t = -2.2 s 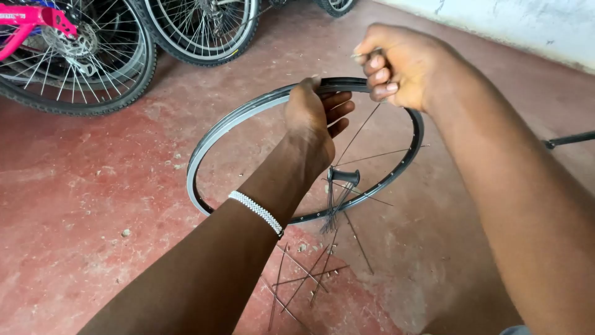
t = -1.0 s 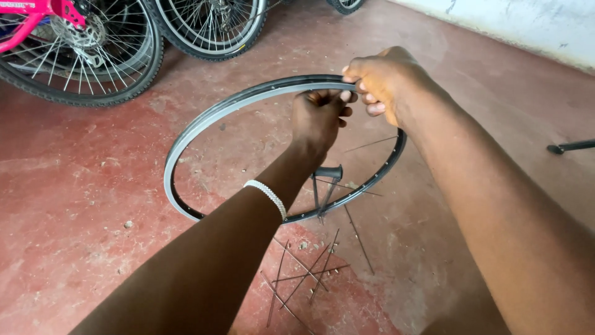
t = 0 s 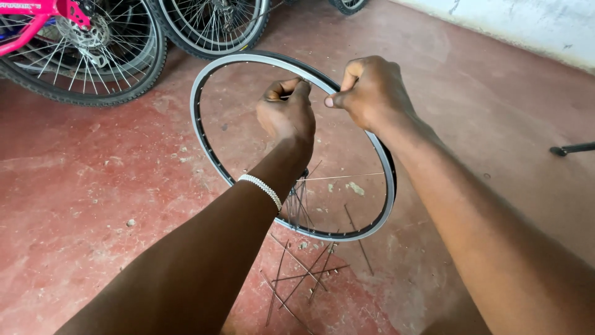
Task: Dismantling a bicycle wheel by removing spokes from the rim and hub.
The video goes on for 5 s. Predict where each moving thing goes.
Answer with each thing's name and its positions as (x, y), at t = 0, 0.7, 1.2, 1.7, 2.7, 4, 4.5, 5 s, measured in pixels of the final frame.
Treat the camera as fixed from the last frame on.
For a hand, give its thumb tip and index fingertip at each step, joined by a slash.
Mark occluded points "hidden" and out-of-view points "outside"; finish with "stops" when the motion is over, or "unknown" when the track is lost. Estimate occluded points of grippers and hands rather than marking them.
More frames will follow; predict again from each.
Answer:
black wheel hub with spokes: (303, 173) (297, 173) (292, 173) (290, 179) (294, 175) (334, 215) (341, 208) (347, 210)
left hand: (302, 88)/(304, 87) (298, 90)/(297, 93) (298, 84)/(298, 91) (305, 83)/(306, 88) (294, 87)/(302, 100) (321, 76)/(330, 77) (326, 76)/(343, 86) (338, 85)/(354, 94)
right hand: (332, 102)/(349, 103) (323, 101)/(339, 104) (321, 101)/(338, 102) (324, 103)/(340, 104) (323, 103)/(332, 104) (338, 80)/(355, 92) (350, 82)/(361, 84) (351, 91)/(366, 90)

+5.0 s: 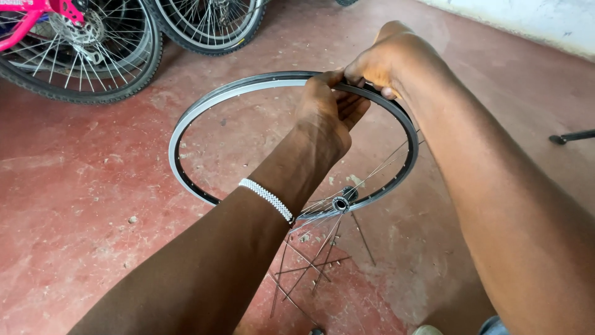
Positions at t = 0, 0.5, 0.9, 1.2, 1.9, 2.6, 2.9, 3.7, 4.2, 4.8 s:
black and silver bicycle rim: (293, 145) (289, 144) (290, 147) (289, 145) (291, 147) (261, 140) (255, 141) (325, 133) (327, 138) (326, 148)
black wheel hub with spokes: (345, 199) (343, 196) (345, 195) (344, 194) (345, 195) (328, 183) (323, 181) (332, 165) (330, 162) (324, 175)
left hand: (333, 72)/(350, 80) (325, 70)/(343, 76) (330, 73)/(345, 75) (329, 71)/(348, 73) (329, 74)/(346, 79) (248, 56)/(280, 69) (217, 38)/(244, 70) (301, 75)/(318, 74) (344, 90)/(349, 85) (345, 90)/(351, 88)
right hand: (348, 78)/(362, 76) (353, 76)/(367, 75) (355, 80)/(367, 78) (350, 76)/(359, 76) (362, 85)/(374, 86) (391, 75)/(384, 79) (353, 123)/(360, 111) (340, 91)/(347, 71) (340, 84)/(352, 70) (326, 74)/(348, 76)

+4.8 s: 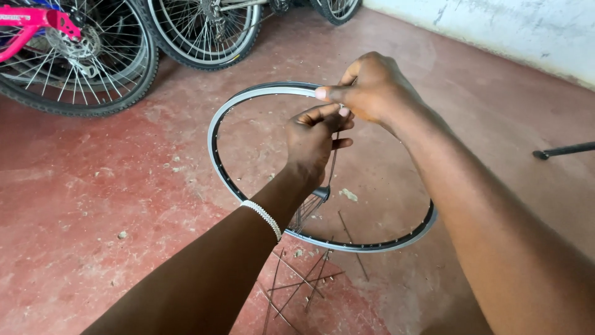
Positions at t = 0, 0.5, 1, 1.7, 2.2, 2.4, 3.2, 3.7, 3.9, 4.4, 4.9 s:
black and silver bicycle rim: (323, 167) (319, 163) (321, 165) (317, 163) (320, 164) (321, 164) (323, 164) (310, 166) stops
black wheel hub with spokes: (320, 193) (327, 188) (323, 189) (326, 179) (322, 187) (321, 190) (325, 185) (316, 185) (310, 188) (315, 192) (310, 194)
left hand: (340, 111)/(346, 109) (338, 110)/(346, 104) (336, 111)/(339, 113) (334, 111)/(345, 107) (367, 134)/(340, 104) (340, 126)/(341, 118) (343, 123)/(334, 121) (333, 127)/(323, 119) (327, 147)/(316, 141) (313, 111)/(322, 118) (323, 112)/(332, 120)
right hand: (323, 96)/(344, 98) (321, 95)/(341, 94) (316, 92)/(340, 98) (314, 95)/(331, 96) (318, 93)/(338, 97) (319, 94)/(340, 97) (319, 90)/(340, 96) (306, 100)/(327, 101) (301, 102)/(324, 100) (302, 100)/(321, 99) (308, 95)/(322, 95)

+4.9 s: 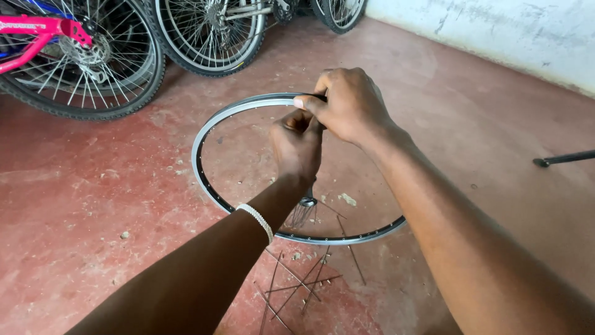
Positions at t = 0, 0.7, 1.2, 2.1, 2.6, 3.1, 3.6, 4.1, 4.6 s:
black wheel hub with spokes: (307, 197) (312, 197) (316, 197) (313, 186) stops
left hand: (319, 117)/(328, 125) (319, 127)/(324, 117) (318, 112)/(318, 116) (286, 92)/(311, 108) (282, 84)/(313, 104) (287, 84)/(318, 102) (290, 84)/(315, 102) (298, 86)/(317, 100) (299, 87)/(319, 99)

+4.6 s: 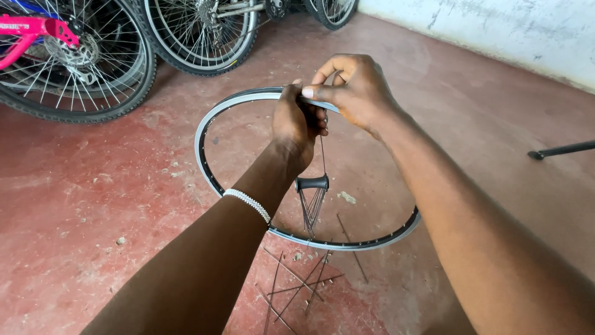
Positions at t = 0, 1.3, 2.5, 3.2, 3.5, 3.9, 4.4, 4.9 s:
black wheel hub with spokes: (312, 183) (313, 180) (310, 182) (310, 184) (309, 183) (304, 189) (311, 178) (303, 163)
left hand: (292, 84)/(313, 95) (290, 84)/(313, 91) (291, 85)/(316, 92) (293, 85)/(318, 96) (293, 84)/(309, 102) (294, 77)/(335, 114) (282, 70)/(312, 103) (308, 88)/(319, 106)
right hand: (309, 95)/(317, 88) (307, 92)/(322, 79) (304, 94)/(316, 78) (314, 87)/(310, 82) (370, 58)/(359, 61) (309, 86)/(356, 108) (335, 105)/(367, 119) (378, 166)/(376, 173)

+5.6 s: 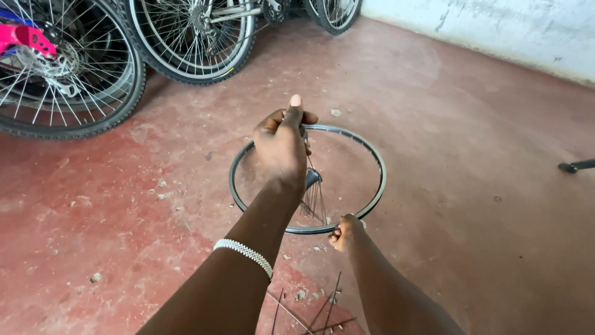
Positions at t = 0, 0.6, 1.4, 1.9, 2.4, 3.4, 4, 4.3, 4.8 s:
black wheel hub with spokes: (311, 178) (311, 178) (335, 210) (328, 253) (337, 247) (336, 233) (331, 237) (323, 231) (306, 238)
handful of small metal spoke nipples: hidden hidden hidden hidden hidden hidden hidden (353, 215) (331, 308)
left hand: (295, 103)/(314, 121) (288, 87)/(309, 106) (272, 196)/(265, 188) (327, 231)/(323, 225) (340, 222)/(331, 216) (337, 208)/(333, 203) (342, 218)/(329, 209) (327, 208)/(316, 204) (280, 215)/(287, 227)
right hand: (345, 218)/(341, 223) (338, 197)/(298, 205) (348, 196)/(355, 201) (335, 215)/(328, 227) (336, 187)/(337, 196) (346, 174)/(342, 195) (329, 192)/(333, 196) (350, 181)/(337, 194) (337, 281)/(319, 295)

